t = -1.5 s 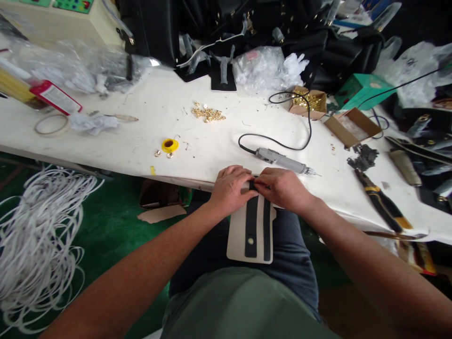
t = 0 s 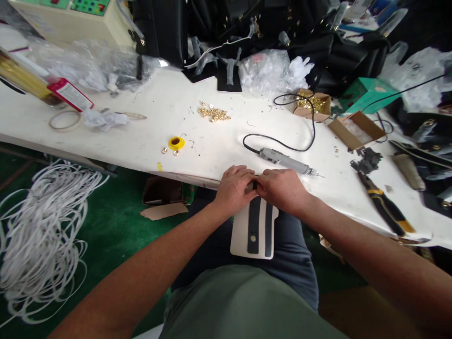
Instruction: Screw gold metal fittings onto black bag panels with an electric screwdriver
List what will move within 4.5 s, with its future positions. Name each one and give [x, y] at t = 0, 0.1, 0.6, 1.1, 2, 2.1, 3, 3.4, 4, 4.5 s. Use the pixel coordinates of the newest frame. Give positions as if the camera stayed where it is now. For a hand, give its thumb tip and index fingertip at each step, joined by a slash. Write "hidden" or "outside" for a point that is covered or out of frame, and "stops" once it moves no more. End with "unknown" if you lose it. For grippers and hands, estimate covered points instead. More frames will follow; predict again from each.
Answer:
black bag panel with striped beige back and gold fittings: [254, 218] [253, 217] [253, 217] [256, 215] [255, 207] [255, 199] [254, 218] stops
left hand: [258, 190]/[258, 181] [259, 190]/[258, 181] [258, 192]/[257, 180] [257, 188]/[258, 179] [252, 185]/[253, 176] [249, 186]/[251, 176] [253, 186]/[257, 177] [255, 188]/[257, 178] [256, 189]/[258, 179] [257, 192]/[258, 181]
right hand: [262, 183]/[261, 184] [264, 183]/[262, 183] [273, 183]/[270, 186] [316, 188]/[313, 190] [345, 167]/[340, 167] [344, 166]/[338, 168] [321, 176]/[317, 183] [313, 184]/[310, 189] [312, 188]/[308, 189] [312, 187]/[312, 191]

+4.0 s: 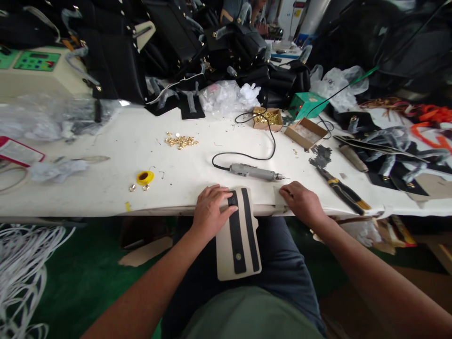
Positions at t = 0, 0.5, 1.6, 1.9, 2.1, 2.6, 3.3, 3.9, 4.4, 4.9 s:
right hand: [283, 192]/[281, 194] [283, 192]/[285, 195] [284, 192]/[281, 193] [296, 182]/[293, 181] [316, 173]/[314, 172] [317, 172]/[318, 172] [311, 179]/[312, 181] [285, 189]/[282, 190] stops

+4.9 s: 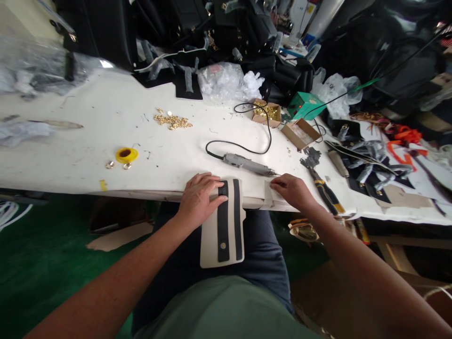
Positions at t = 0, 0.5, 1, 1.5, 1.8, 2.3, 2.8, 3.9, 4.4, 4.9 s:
gray electric screwdriver: [249, 165] [249, 165] [249, 165] [249, 165] [249, 165] [249, 165] [249, 165] [249, 165] [247, 167] [252, 151]
right hand: [273, 185]/[270, 186] [275, 182]/[272, 183] [228, 189]/[227, 192] [226, 190]/[225, 193] [226, 190]/[224, 192] [224, 190]/[226, 192] [225, 191]/[226, 193] [225, 190]/[225, 194] [245, 173]/[249, 162] [256, 148]/[251, 155]

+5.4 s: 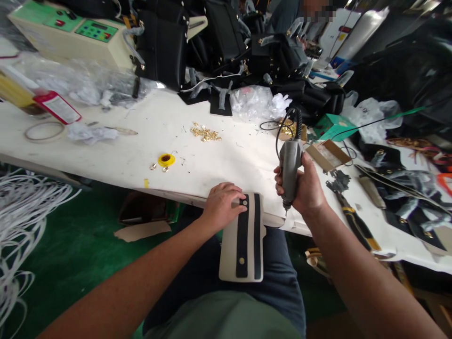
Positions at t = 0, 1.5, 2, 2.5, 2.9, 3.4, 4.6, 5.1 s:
gray electric screwdriver: [290, 171] [277, 179] [277, 178] [277, 177] [277, 176] [280, 180] [270, 175] [267, 171]
right hand: [308, 152]/[281, 168] [249, 179]/[255, 187] unknown

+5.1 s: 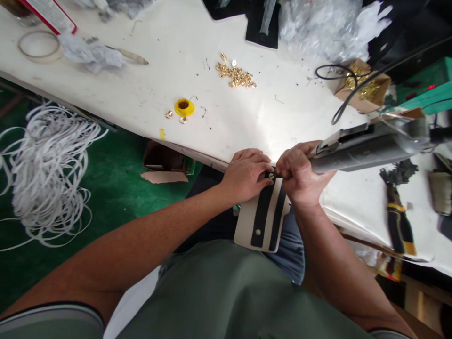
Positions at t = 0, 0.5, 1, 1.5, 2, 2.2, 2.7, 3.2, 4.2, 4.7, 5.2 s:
black bag panel with striped beige back and gold fittings: [262, 211] [261, 212] [263, 209] [255, 214] [261, 212] [276, 235] [283, 236] [289, 238] [292, 248] [322, 268] outside
gray electric screwdriver: [357, 148] [335, 144] [311, 157] stops
left hand: [270, 181]/[272, 175] [270, 182]/[272, 174] [267, 181]/[269, 172] [266, 185]/[263, 181] [263, 196]/[266, 195] [274, 204]/[271, 209] [286, 213]/[279, 214] [294, 226]/[289, 219] [303, 228]/[295, 213] unknown
right hand: [289, 151]/[300, 167] [317, 146]/[306, 137] [312, 167]/[323, 153] [279, 213]/[277, 203] [258, 250]/[252, 238] [302, 238]/[306, 220] [301, 224]/[304, 217] [310, 229]/[313, 219] [320, 242]/[313, 229] [366, 311]/[315, 261] outside

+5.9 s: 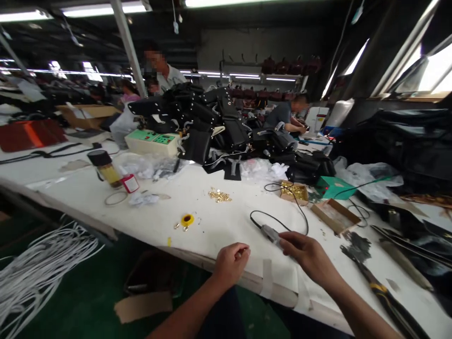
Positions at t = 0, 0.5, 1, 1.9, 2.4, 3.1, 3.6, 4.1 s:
black bag panel with plastic-wrapped handle: [232, 169] [231, 170] [232, 176] [170, 321] [175, 325] [176, 315] [190, 304] [196, 301]
gold metal ring fitting: [185, 229] [185, 229] [185, 229] [190, 232] [193, 233] [195, 246] [190, 289] [196, 293]
right hand: [280, 240]/[278, 238] [229, 169]/[232, 169] [228, 173]/[231, 177] [185, 234]/[186, 232] [194, 236]/[195, 235] [191, 249]/[198, 252] [190, 292]/[192, 294] [197, 296]/[196, 305]

